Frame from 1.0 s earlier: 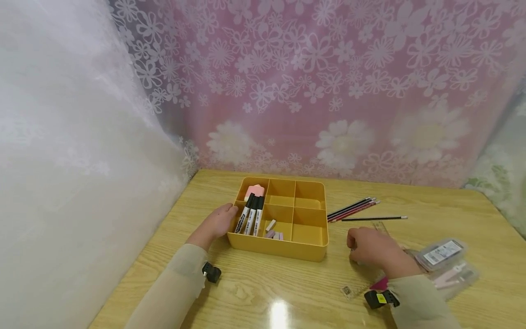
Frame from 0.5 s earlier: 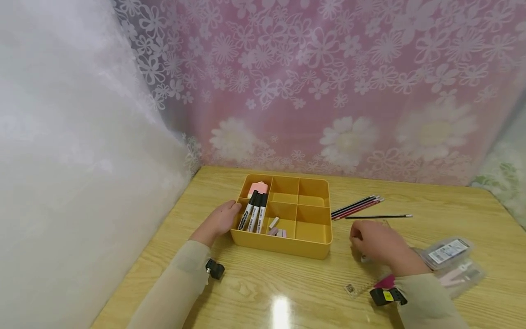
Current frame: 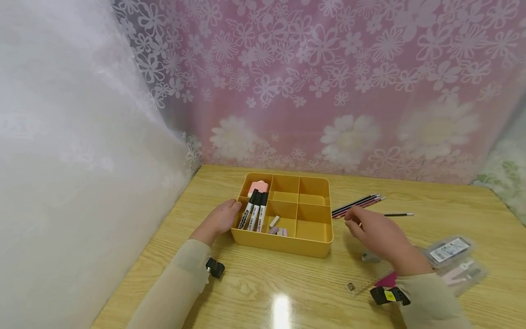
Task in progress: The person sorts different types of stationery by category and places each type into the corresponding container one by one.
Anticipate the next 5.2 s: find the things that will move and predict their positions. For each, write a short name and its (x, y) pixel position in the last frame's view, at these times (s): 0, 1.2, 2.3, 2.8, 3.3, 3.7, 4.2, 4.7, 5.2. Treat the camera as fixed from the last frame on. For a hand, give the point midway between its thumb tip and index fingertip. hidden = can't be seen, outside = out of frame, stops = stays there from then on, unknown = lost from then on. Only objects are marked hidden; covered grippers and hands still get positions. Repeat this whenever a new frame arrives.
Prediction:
gray-white eraser: (370, 257) (370, 257) (370, 257) (370, 257) (370, 257) (366, 258) (366, 257) (362, 248) (347, 229)
right hand: (349, 223) (289, 205) (312, 213) (346, 222) (365, 245) (369, 256) (369, 255) (366, 246) (351, 229)

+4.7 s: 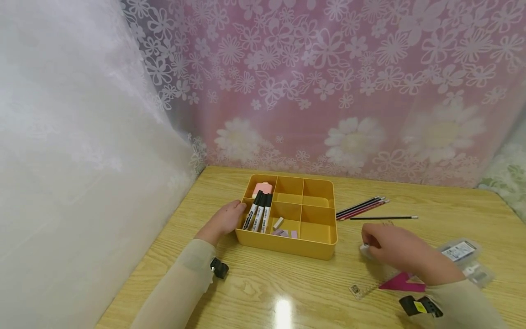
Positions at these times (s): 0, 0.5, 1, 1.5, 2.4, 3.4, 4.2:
gray-white eraser: (366, 249) (351, 230) (319, 222) (294, 220) (289, 233) stops
right hand: (370, 247) (355, 231) (324, 223) (298, 219) (298, 220) (351, 225) (369, 248)

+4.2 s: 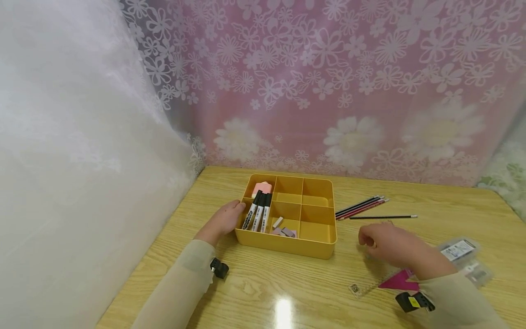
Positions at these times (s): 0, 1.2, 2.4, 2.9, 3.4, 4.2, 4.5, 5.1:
light blue eraser: hidden (366, 244) (286, 223) (283, 229) (286, 233) stops
right hand: (368, 248) (368, 241) (290, 221) (283, 225) (302, 222) (354, 222) (370, 232) (381, 245)

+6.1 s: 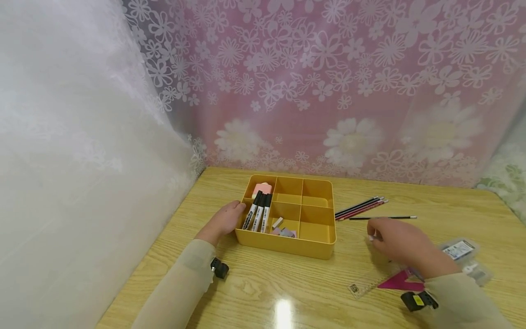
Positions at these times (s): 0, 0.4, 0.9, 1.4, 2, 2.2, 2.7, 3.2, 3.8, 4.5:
lilac eraser: (372, 238) (345, 225) (305, 221) (287, 224) (286, 231) stops
clear compass case with white label: (457, 250) (457, 250) (457, 250) (457, 250) (457, 250) (457, 250) (457, 250) (457, 250) (450, 252) (447, 248)
right hand: (373, 240) (350, 227) (304, 224) (289, 225) (302, 224) (314, 223) (357, 229) (428, 221) (455, 235) (453, 236)

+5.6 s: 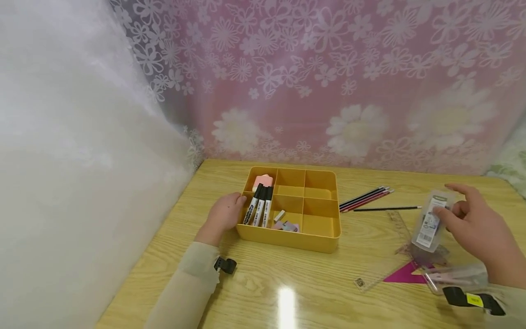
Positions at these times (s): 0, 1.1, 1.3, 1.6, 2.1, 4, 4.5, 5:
clear compass case with white label: (431, 221) (298, 178) (290, 174) (287, 180) stops
right hand: (444, 193) (316, 157) (305, 154) (299, 161) (311, 161) unknown

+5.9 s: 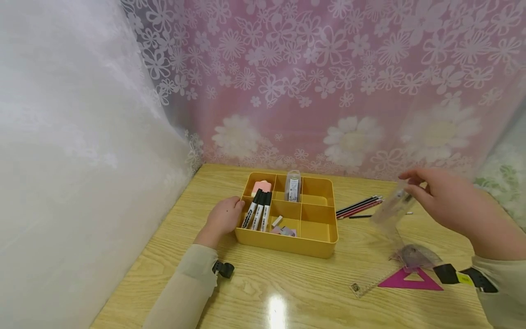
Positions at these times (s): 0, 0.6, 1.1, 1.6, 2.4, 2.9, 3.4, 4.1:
clear case with pink compass: (394, 207) (320, 175) (293, 182) stops
clear straight ruler: (394, 239) (394, 239) (394, 239) (394, 239) (394, 239) (394, 239) (394, 237) (399, 228)
right hand: (403, 184) (326, 153) (294, 165) (304, 168) (353, 178) (383, 204) (391, 227) (395, 210)

